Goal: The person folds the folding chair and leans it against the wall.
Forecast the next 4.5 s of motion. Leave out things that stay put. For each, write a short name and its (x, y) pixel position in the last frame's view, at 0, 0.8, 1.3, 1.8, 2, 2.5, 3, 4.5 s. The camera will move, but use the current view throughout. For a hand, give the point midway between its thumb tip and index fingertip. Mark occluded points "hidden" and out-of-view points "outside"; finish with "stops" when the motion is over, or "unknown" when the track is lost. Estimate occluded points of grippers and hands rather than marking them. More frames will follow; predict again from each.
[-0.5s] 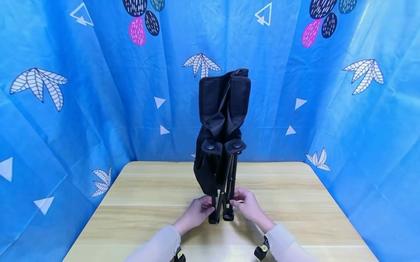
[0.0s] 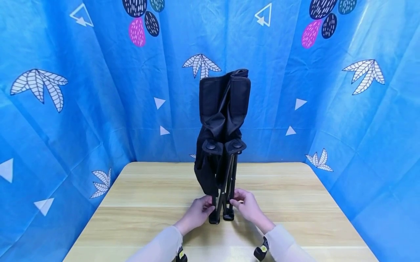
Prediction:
black folding chair: (222, 142) (222, 136) (222, 132) (223, 130) (223, 129) (222, 126) (221, 123) (221, 120)
left hand: (212, 208) (213, 200) (213, 194) (213, 190) (213, 189) (212, 184) (212, 180) (212, 172)
right hand: (228, 201) (227, 193) (227, 189) (227, 184) (227, 183) (226, 178) (226, 174) (226, 167)

